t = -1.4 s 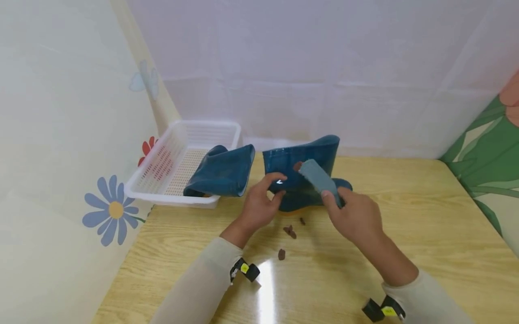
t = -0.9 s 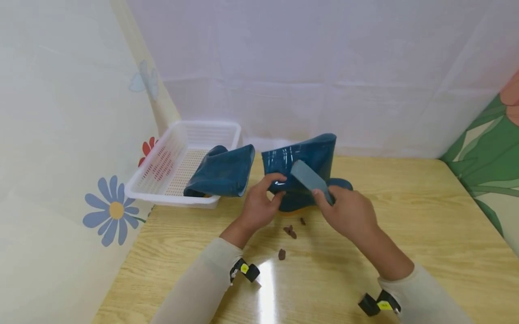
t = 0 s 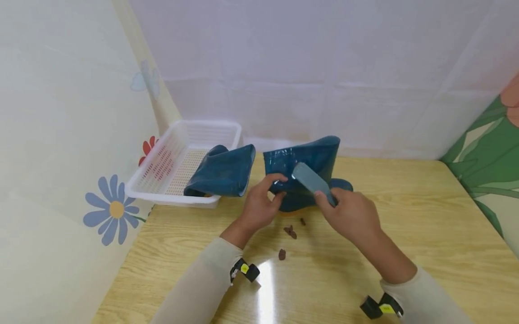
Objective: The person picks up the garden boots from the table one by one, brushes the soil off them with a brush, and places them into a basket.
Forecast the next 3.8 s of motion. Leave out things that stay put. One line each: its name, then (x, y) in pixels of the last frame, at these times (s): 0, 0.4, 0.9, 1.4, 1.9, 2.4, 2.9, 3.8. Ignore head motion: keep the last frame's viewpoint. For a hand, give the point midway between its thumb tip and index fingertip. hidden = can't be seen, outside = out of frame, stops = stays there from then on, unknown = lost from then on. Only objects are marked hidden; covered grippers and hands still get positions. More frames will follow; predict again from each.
light blue cleaning brush: (315, 184) (329, 173) (315, 184) (318, 177) (319, 181) (314, 179) (320, 183) (323, 180)
right hand: (317, 204) (328, 195) (317, 205) (321, 199) (324, 202) (318, 201) (325, 205) (325, 202)

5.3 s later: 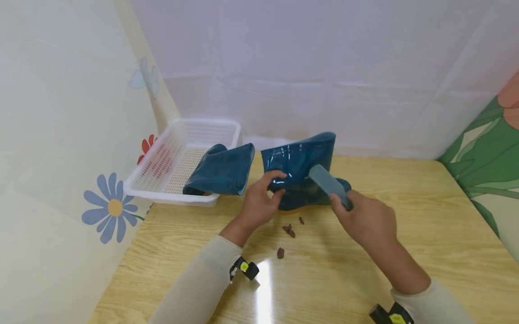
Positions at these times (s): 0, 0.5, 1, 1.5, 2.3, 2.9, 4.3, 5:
dark teal rubber garden boot: (304, 172) (302, 170) (302, 170) (298, 170) (304, 178) (312, 202) (300, 162) (295, 147)
light blue cleaning brush: (331, 185) (332, 198) (343, 214) (350, 226) (353, 228) (354, 228) stops
left hand: (276, 183) (277, 182) (278, 181) (276, 179) (278, 198) (278, 223) (278, 174) (274, 155)
right hand: (333, 207) (332, 216) (342, 229) (348, 241) (352, 243) stops

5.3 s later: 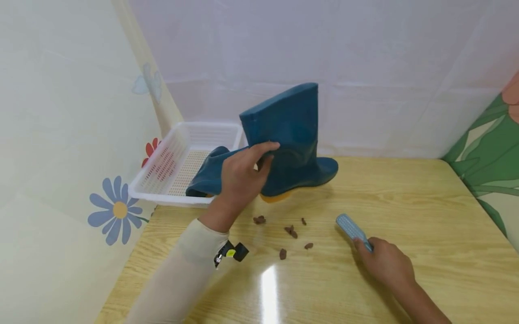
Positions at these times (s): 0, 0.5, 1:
dark teal rubber garden boot: (288, 144) (277, 133) (267, 123)
left hand: (266, 150) (254, 139) (241, 127)

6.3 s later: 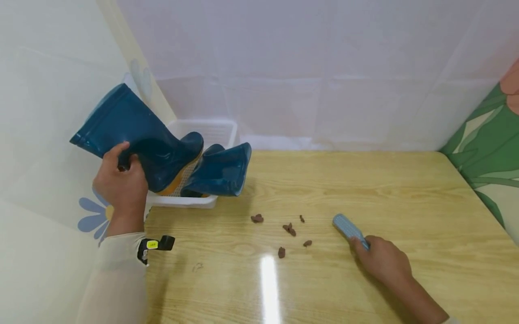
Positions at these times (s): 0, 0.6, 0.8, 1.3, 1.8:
dark teal rubber garden boot: (140, 144) (145, 150) (146, 154) stops
left hand: (119, 145) (126, 156) (128, 160) (129, 161) (123, 162)

